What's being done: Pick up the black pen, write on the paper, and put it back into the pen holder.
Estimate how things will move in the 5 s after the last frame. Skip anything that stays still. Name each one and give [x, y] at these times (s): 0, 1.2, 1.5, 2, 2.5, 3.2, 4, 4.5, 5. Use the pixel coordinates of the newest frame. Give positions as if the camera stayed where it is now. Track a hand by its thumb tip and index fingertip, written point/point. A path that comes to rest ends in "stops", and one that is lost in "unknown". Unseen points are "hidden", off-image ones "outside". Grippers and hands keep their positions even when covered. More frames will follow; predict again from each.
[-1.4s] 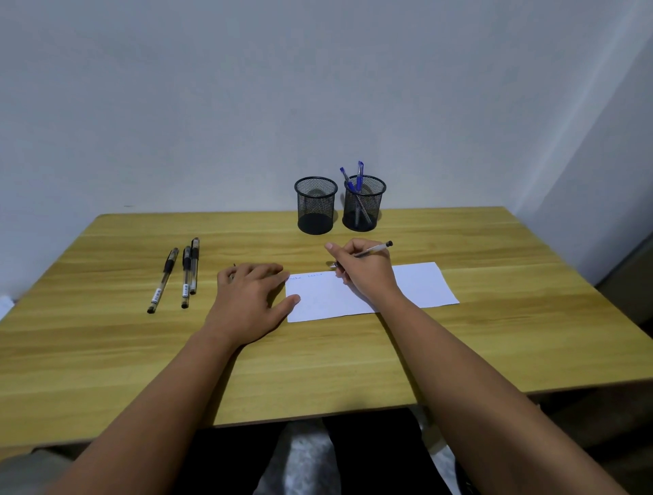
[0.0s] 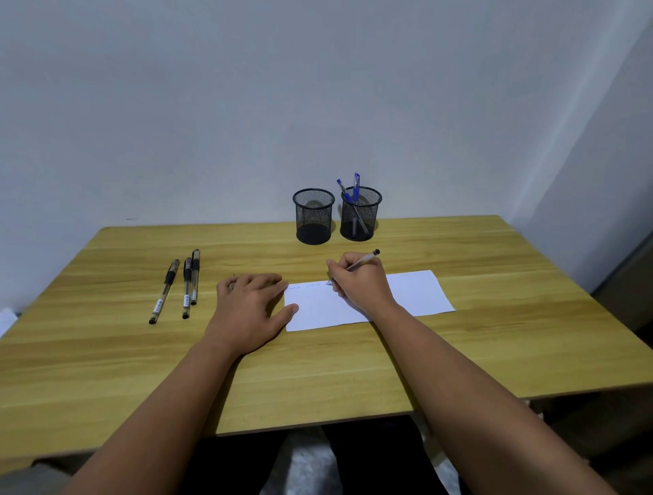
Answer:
black gel pen: [356, 264] [357, 262] [359, 261] [360, 261] [360, 260] [373, 249] [344, 250] [343, 250] [351, 254]
pen cap with black clip: hidden hidden hidden hidden hidden hidden [235, 282] [275, 253] [303, 244]
left hand: [294, 305]/[288, 285] [293, 304]/[287, 285] [293, 305]/[287, 285] [293, 305]/[286, 285] [293, 305]/[287, 285] [295, 307]/[289, 286] [234, 279]/[232, 278] [269, 259]/[276, 255] [294, 241]/[293, 237]
right hand: [330, 263]/[343, 283] [335, 268]/[345, 282] [336, 265]/[347, 281] [339, 268]/[349, 281] [344, 266]/[353, 279] [343, 245]/[353, 263] [329, 243]/[327, 251] [337, 242]/[331, 248] [341, 245]/[342, 248]

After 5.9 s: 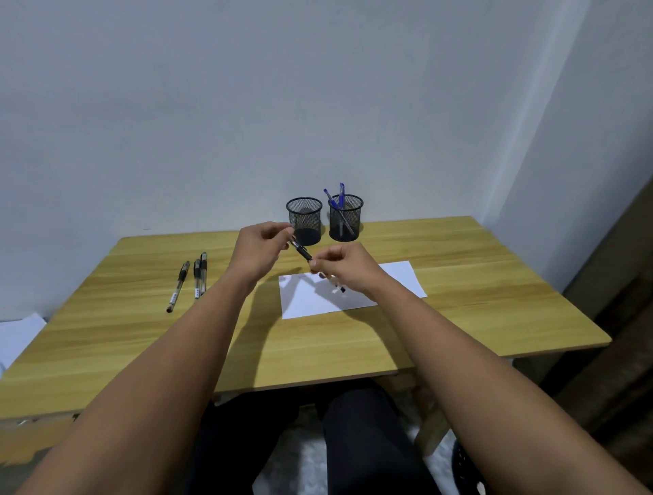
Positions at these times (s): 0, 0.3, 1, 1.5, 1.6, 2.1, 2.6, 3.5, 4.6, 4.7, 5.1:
black gel pen: [316, 264] [335, 199] [298, 200] [300, 211] stops
black gel pen: [203, 272] [203, 272] [203, 272] [203, 272] [203, 272] [199, 273] [217, 265] [327, 232] [367, 245] [362, 247] [358, 253]
pen cap with black clip: [295, 243] [327, 173] [296, 189] hidden hidden hidden hidden hidden hidden hidden hidden
left hand: [290, 229]/[291, 228] [292, 224]/[277, 207] [314, 216]/[294, 210] [224, 237]/[219, 228] [208, 249]/[207, 241] [208, 264]/[208, 259] [216, 261]/[221, 256] [308, 244]/[306, 270] [285, 287]/[283, 275] [293, 295]/[291, 284] [291, 299]/[288, 283]
right hand: [313, 265]/[312, 267] [331, 203]/[333, 205] [301, 202]/[303, 202] [259, 218]/[257, 224] [247, 239]/[245, 242] [212, 276]/[223, 277] [218, 276]/[229, 273] [333, 222]/[326, 236] [362, 243]/[354, 248] [356, 246]/[348, 250] [340, 249]/[348, 261]

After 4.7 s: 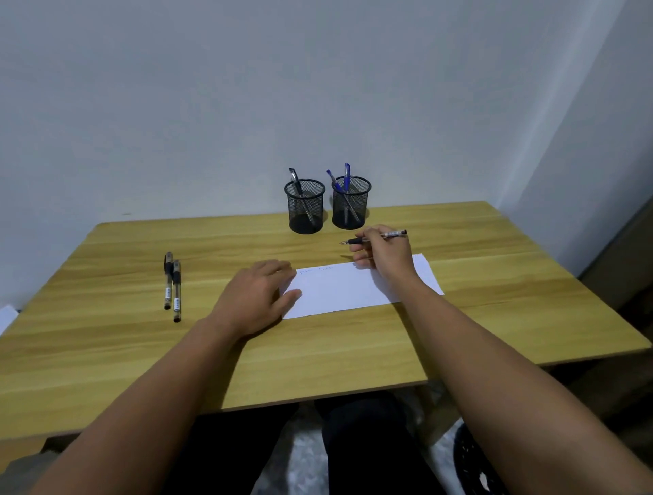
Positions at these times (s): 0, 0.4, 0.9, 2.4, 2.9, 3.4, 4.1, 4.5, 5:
black gel pen: [375, 238] [372, 245] [371, 254] [373, 252] [370, 252] [372, 251] [373, 249] [374, 249] [393, 243]
right hand: [366, 235]/[357, 240] [348, 239]/[357, 252] [345, 249]/[354, 265] [346, 251]/[355, 266] [347, 254]/[355, 269] [349, 252]/[360, 268] [353, 254]/[364, 268] [354, 253]/[370, 265] [372, 248]/[369, 253]

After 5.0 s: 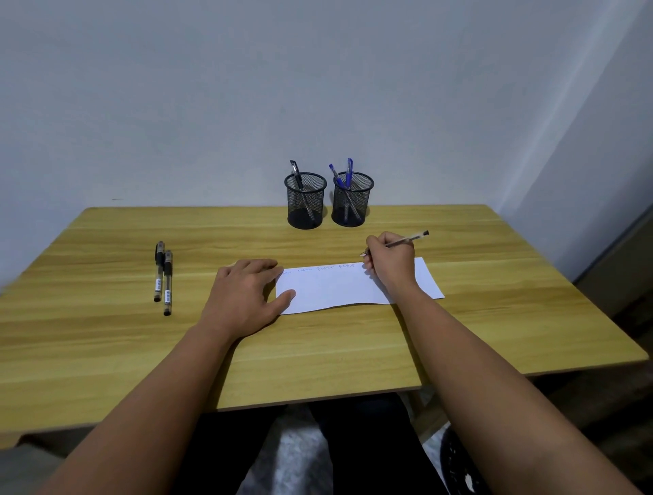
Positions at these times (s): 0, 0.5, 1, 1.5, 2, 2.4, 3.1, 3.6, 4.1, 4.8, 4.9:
black gel pen: [395, 243] [382, 232] [350, 231] [330, 237] [321, 240] [319, 251] [331, 154] [291, 179] [295, 186] stops
black gel pen: [168, 283] [168, 283] [168, 283] [168, 283] [168, 283] [168, 283] [168, 283] [168, 283] [168, 283] [187, 265] [200, 253]
pen cap with black clip: hidden hidden [239, 269] [271, 249] [279, 237] [293, 233] [331, 120] [277, 164] hidden hidden hidden
left hand: [289, 292]/[282, 271] [268, 269]/[265, 256] [233, 266]/[231, 265] [263, 250]/[268, 248] [268, 231]/[273, 226] [289, 225]/[287, 217] [307, 202]/[278, 180] [312, 201]/[290, 188] [178, 229]/[184, 214] [172, 250]/[180, 242] [180, 249]/[186, 237]
right hand: [373, 247]/[370, 252] [351, 225]/[358, 242] [335, 225]/[325, 229] [313, 233]/[313, 238] [322, 235]/[314, 237] [315, 254]/[318, 260] [326, 154]/[331, 158] [296, 180]/[301, 186] [225, 220]/[227, 224] [193, 272]/[210, 267] [204, 257]/[219, 261]

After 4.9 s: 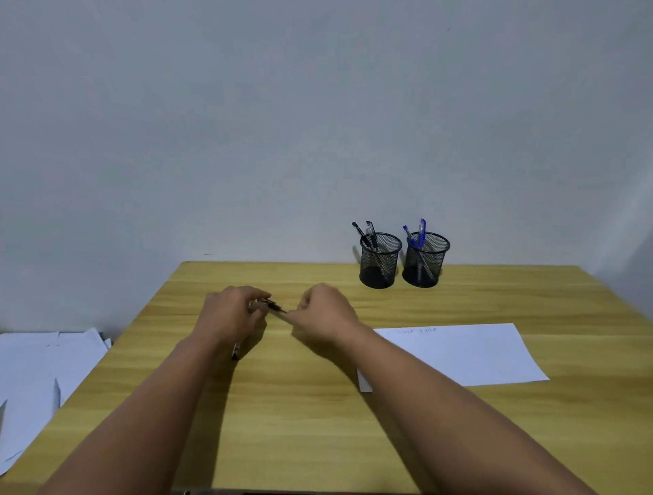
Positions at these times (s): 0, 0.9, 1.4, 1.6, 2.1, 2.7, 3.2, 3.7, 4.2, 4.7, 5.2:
black gel pen: [285, 313] [438, 276] [496, 299] [488, 302] [484, 313] [477, 318] [475, 319] [486, 316] [477, 317] stops
pen cap with black clip: hidden [406, 288] [319, 326] hidden hidden hidden hidden hidden hidden hidden hidden
left hand: [264, 306]/[269, 295] [403, 282]/[399, 316] [321, 329]/[312, 329] [366, 344]/[355, 323] [366, 356]/[360, 339] stops
right hand: [287, 317]/[301, 321] [420, 263]/[412, 275] [468, 287]/[475, 298] [462, 292]/[465, 300] [446, 304]/[453, 319] [438, 315]/[454, 334] [439, 315]/[451, 332] [446, 302]/[457, 327] [444, 315]/[456, 335] [451, 314]/[464, 333] [451, 316]/[464, 333]

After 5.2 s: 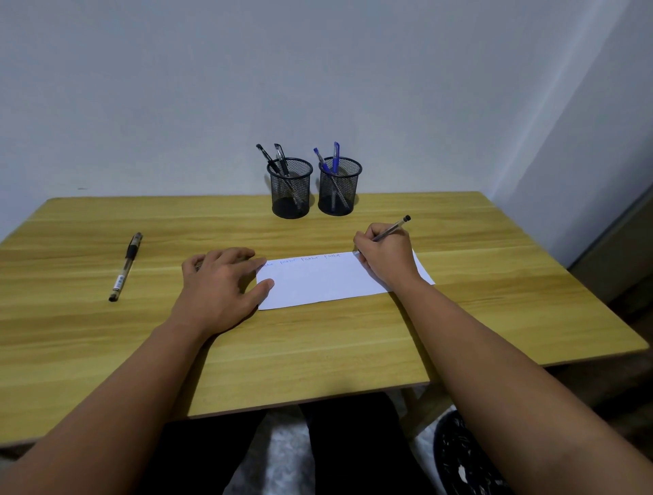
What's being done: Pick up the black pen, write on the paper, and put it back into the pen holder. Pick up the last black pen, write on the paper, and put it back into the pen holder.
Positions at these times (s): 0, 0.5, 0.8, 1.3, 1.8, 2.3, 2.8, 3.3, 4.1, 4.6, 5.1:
black gel pen: [383, 234] [385, 233] [390, 230] [373, 206] [315, 229] [290, 240] [287, 246] [357, 242] [647, 434] hidden hidden
pen cap with black clip: hidden hidden hidden hidden [213, 262] [244, 248] [256, 228] [330, 223] hidden hidden hidden
left hand: [268, 281]/[265, 263] [268, 281]/[265, 264] [267, 281]/[265, 264] [238, 258]/[236, 239] [210, 264]/[210, 263] [242, 251]/[248, 246] [242, 221]/[250, 218] [326, 220]/[316, 204] [586, 329]/[545, 292] [585, 327]/[548, 290] [448, 255]/[431, 238]
right hand: [359, 239]/[370, 255] [363, 235]/[380, 251] [369, 236]/[382, 251] [344, 197]/[348, 217] [307, 227]/[304, 233] [278, 237]/[284, 240] [290, 251]/[285, 247] [358, 243]/[354, 244] [650, 451]/[636, 445] outside/[651, 407] [520, 257]/[510, 262]

